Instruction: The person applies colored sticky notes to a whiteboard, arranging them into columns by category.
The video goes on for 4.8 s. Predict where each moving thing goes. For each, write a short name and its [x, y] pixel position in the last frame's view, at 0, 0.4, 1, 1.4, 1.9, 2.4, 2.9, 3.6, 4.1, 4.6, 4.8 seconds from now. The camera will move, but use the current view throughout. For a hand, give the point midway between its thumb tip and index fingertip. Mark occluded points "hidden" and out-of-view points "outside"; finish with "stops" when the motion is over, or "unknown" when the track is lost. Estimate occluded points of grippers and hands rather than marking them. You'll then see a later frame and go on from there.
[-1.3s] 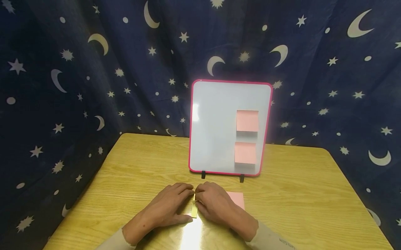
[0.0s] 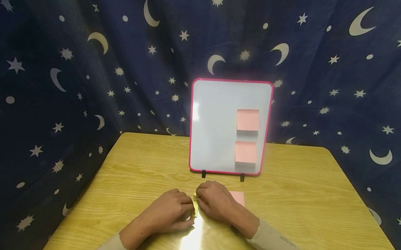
narrow yellow sticky note: [195, 203] [196, 199] [195, 198] [195, 197] [195, 195] [195, 193] [196, 191] [196, 188] [196, 180] [198, 168] [199, 164]
right hand: [201, 200] [200, 200] [199, 200] [199, 200] [200, 198] [201, 197] [202, 195] [200, 189] [200, 182] [205, 172] [206, 166]

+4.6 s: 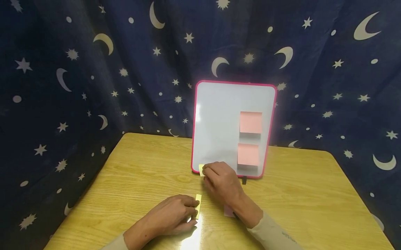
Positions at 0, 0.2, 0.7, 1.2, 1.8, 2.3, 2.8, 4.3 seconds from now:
narrow yellow sticky note: [201, 170] [202, 165] [207, 150] [210, 139] [211, 129] [213, 124] [212, 119] [213, 118]
right hand: [208, 173] [209, 168] [214, 153] [215, 141] [215, 130] [217, 125] [217, 120] [218, 120]

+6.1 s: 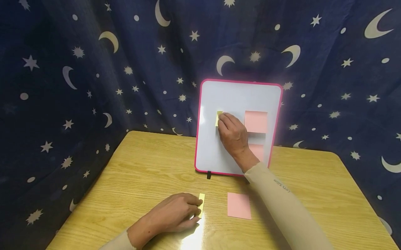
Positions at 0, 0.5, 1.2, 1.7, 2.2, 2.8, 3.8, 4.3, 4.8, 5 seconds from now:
left hand: [197, 221] [198, 221] [197, 221] [198, 220] [198, 220] [204, 198] [217, 147] [221, 134] [223, 130] [223, 128]
right hand: [223, 121] [221, 125] [219, 129] [221, 129] stops

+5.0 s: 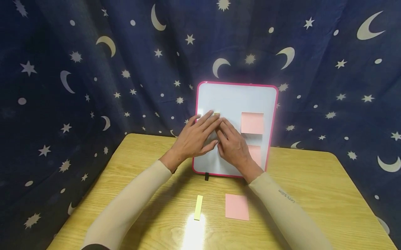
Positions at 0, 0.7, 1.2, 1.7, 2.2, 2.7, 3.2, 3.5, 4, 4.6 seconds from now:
right hand: [219, 133] [220, 133] [220, 133] [220, 133] [220, 134] [220, 133] [220, 135] [219, 140] [217, 150] [214, 164]

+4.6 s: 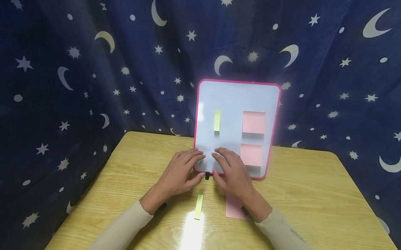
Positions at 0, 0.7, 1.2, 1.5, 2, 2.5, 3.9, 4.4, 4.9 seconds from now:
left hand: [205, 166] [203, 177] [201, 186] [198, 190] [196, 202] [196, 207] unknown
right hand: [215, 163] [210, 174] [207, 183] [204, 190] [200, 203] [201, 215] [200, 211] stops

